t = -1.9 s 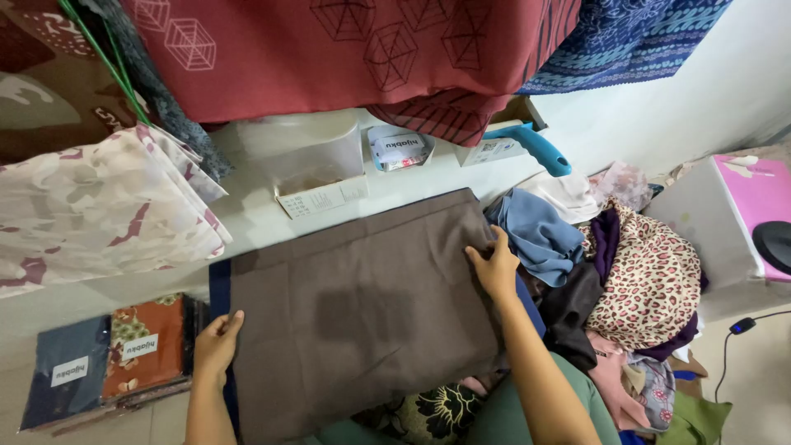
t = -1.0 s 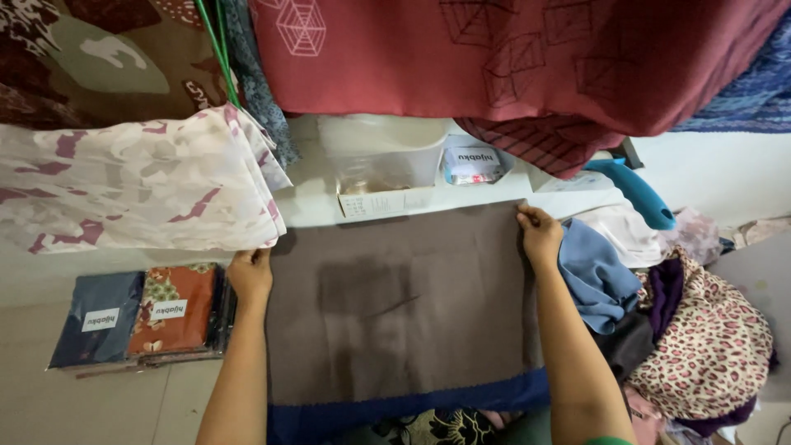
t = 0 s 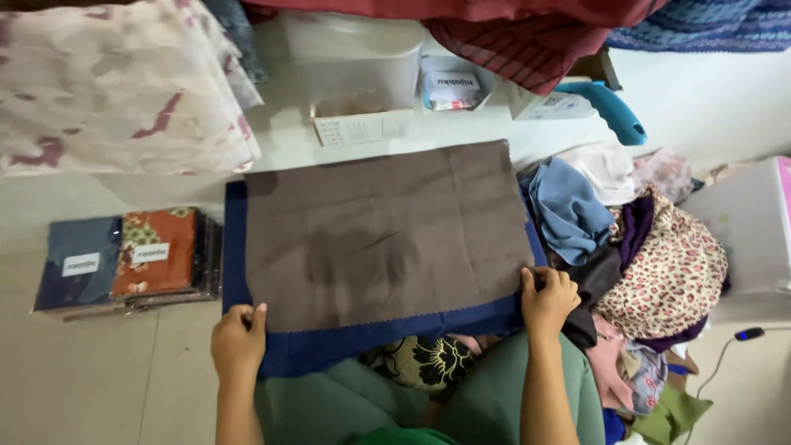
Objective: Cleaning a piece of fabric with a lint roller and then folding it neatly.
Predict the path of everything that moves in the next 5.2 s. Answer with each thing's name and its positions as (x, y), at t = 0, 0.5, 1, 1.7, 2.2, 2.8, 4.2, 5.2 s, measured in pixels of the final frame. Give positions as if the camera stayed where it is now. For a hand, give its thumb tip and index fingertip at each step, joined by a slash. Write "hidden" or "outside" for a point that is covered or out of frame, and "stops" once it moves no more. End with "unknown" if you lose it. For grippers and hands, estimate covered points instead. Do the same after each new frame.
blue lint roller: (601, 99) (601, 99) (601, 99) (601, 99) (601, 99) (590, 86) (440, 294) (487, 276)
left hand: (261, 307)/(255, 318) (258, 315)/(244, 312) (258, 322)/(239, 324) (359, 271)/(337, 241) (368, 297)/(339, 255) (320, 280)/(295, 249) stops
right hand: (524, 270)/(537, 273) (537, 277)/(554, 271) (542, 283)/(557, 274) (449, 248)/(468, 216) (479, 269)/(505, 233) (595, 102)/(605, 57) (447, 337)/(451, 300) (487, 321)/(499, 288)

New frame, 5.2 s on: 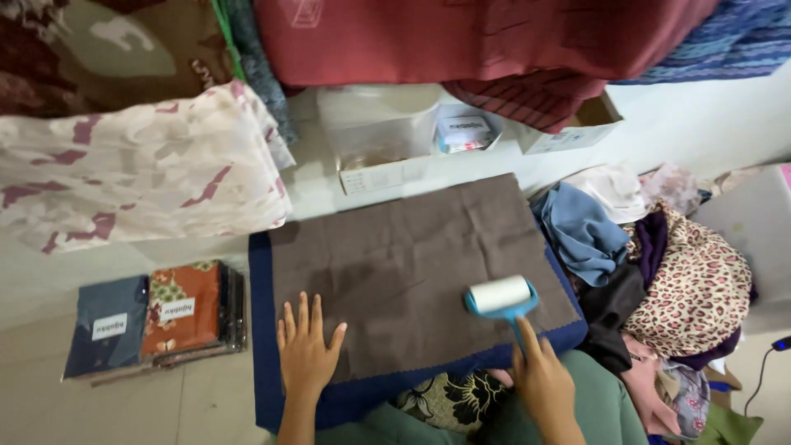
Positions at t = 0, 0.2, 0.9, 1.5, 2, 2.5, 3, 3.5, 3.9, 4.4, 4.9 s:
blue lint roller: (506, 307) (482, 233) (545, 328) (509, 212) (581, 326) (617, 124) (605, 139) stops
left hand: (343, 327)/(316, 297) (342, 327)/(315, 297) (341, 328)/(314, 298) (337, 330)/(312, 300) (339, 332)/(313, 301) (338, 327)/(312, 297) (288, 359)/(288, 350) (288, 395)/(286, 376) (288, 392)/(287, 372) (286, 400)/(288, 380) (275, 367)/(277, 370)
right hand: (512, 353)/(520, 318) (487, 263)/(492, 238) (556, 371)/(561, 334) (520, 237)/(519, 213) (602, 367)/(601, 334) (621, 154)/(624, 129) (584, 298)/(577, 287) (558, 328)/(553, 308) (564, 317)/(559, 313) (571, 331)/(565, 317) (574, 307)/(573, 309)

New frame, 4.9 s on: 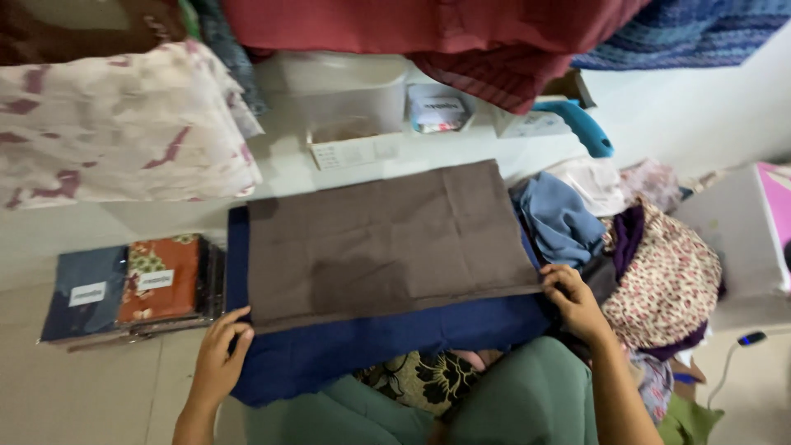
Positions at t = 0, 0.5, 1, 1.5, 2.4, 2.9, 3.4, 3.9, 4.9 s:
brown fabric: (386, 247) (383, 231) (387, 247) (391, 268) (395, 274) (384, 265) stops
left hand: (250, 330)/(253, 334) (265, 251)/(259, 262) (245, 304)/(239, 301) (262, 272)/(256, 269) (229, 350)/(229, 352) (245, 237)/(234, 241) (261, 221)/(252, 231) (258, 226)/(251, 246) (260, 226)/(248, 227)
right hand: (544, 286)/(543, 289) (500, 210)/(508, 213) (536, 264)/(540, 263) (514, 235)/(515, 237) (572, 311)/(571, 309) (512, 196)/(516, 199) (492, 179)/(500, 175) (494, 187)/(503, 176) (500, 193)/(502, 176)

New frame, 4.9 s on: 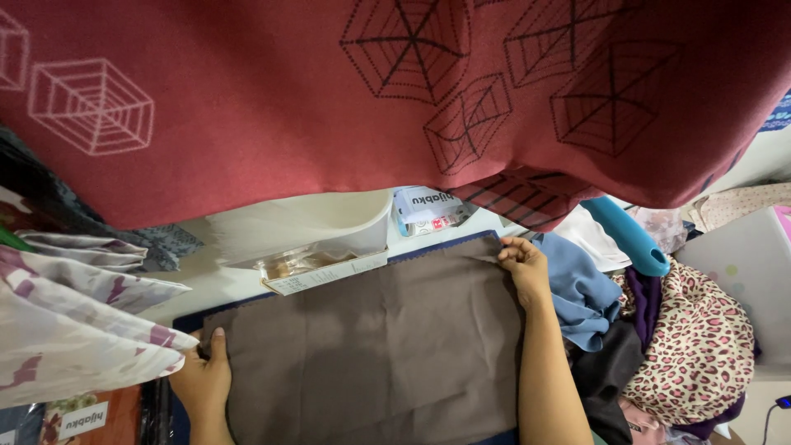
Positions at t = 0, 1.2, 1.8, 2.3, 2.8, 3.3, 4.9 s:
brown fabric: (371, 356) (377, 351) (385, 358) (395, 332) (392, 329) (383, 345) hidden
left hand: (218, 332)/(204, 333) (219, 332)/(205, 332) (212, 334)/(207, 343) (210, 333)/(203, 333) (212, 331)/(184, 328) (197, 331)/(190, 327) unknown
right hand: (500, 259)/(501, 240) (500, 249)/(496, 249) (489, 238)/(489, 229) (501, 234)/(498, 229) (501, 237)/(497, 232) (515, 245)/(507, 230) unknown

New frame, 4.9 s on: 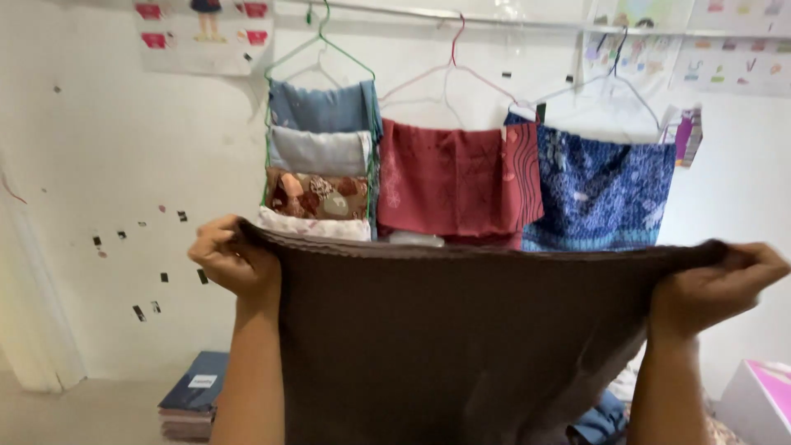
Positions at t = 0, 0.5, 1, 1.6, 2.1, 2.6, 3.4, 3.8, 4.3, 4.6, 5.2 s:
brown fabric: (460, 346) outside (463, 372) (438, 370) (438, 360) (439, 389) (431, 379) stops
blue lint roller: (554, 283) (554, 283) (554, 283) (554, 283) (554, 283) (554, 283) (550, 274) (407, 396) (354, 341) (412, 421) (398, 344)
left hand: (227, 231)/(239, 242) (459, 410)/(460, 390) (484, 385)/(516, 406) (347, 334)/(341, 335) (374, 326)/(367, 331) (378, 359)/(370, 343) (346, 398)/(332, 379) stops

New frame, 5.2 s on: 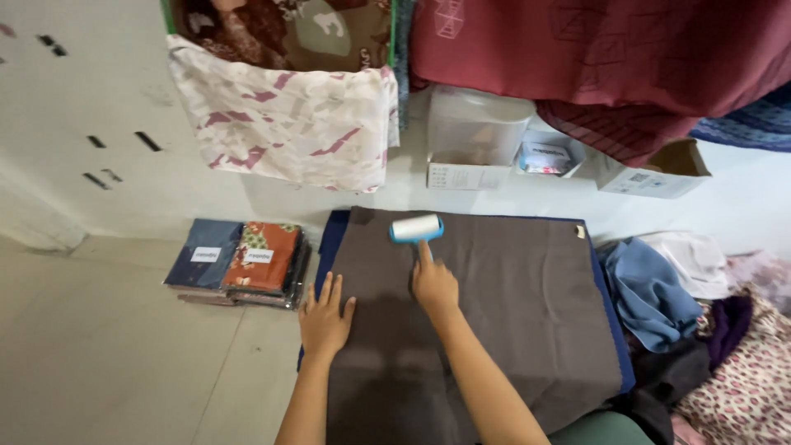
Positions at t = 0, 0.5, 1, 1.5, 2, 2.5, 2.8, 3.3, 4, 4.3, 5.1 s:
brown fabric: (470, 324) (470, 324) (470, 324) (470, 324) (470, 324) (470, 324) (470, 324) (470, 324) (470, 324) (455, 315) (462, 301)
blue lint roller: (419, 236) (490, 313) (476, 266) (522, 286) (526, 290) (564, 256) (561, 247) (632, 283) (677, 187) stops
left hand: (353, 301)/(339, 278) (355, 298)/(339, 275) (353, 301)/(338, 277) (353, 299)/(338, 276) (350, 299)/(337, 277) (352, 300)/(337, 277) (351, 300)/(335, 276) (352, 298)/(335, 277) (342, 290)/(332, 274) (356, 232)/(348, 219) (358, 214)/(353, 211)
right hand: (418, 265)/(421, 241) (495, 356)/(500, 323) (478, 302)/(486, 274) (523, 322)/(530, 294) (531, 330)/(536, 301) (566, 286)/(574, 261) (565, 278)/(570, 253) (652, 334)/(667, 298) (760, 214)/(720, 206) (568, 244)/(581, 227) (575, 233)/(578, 228)

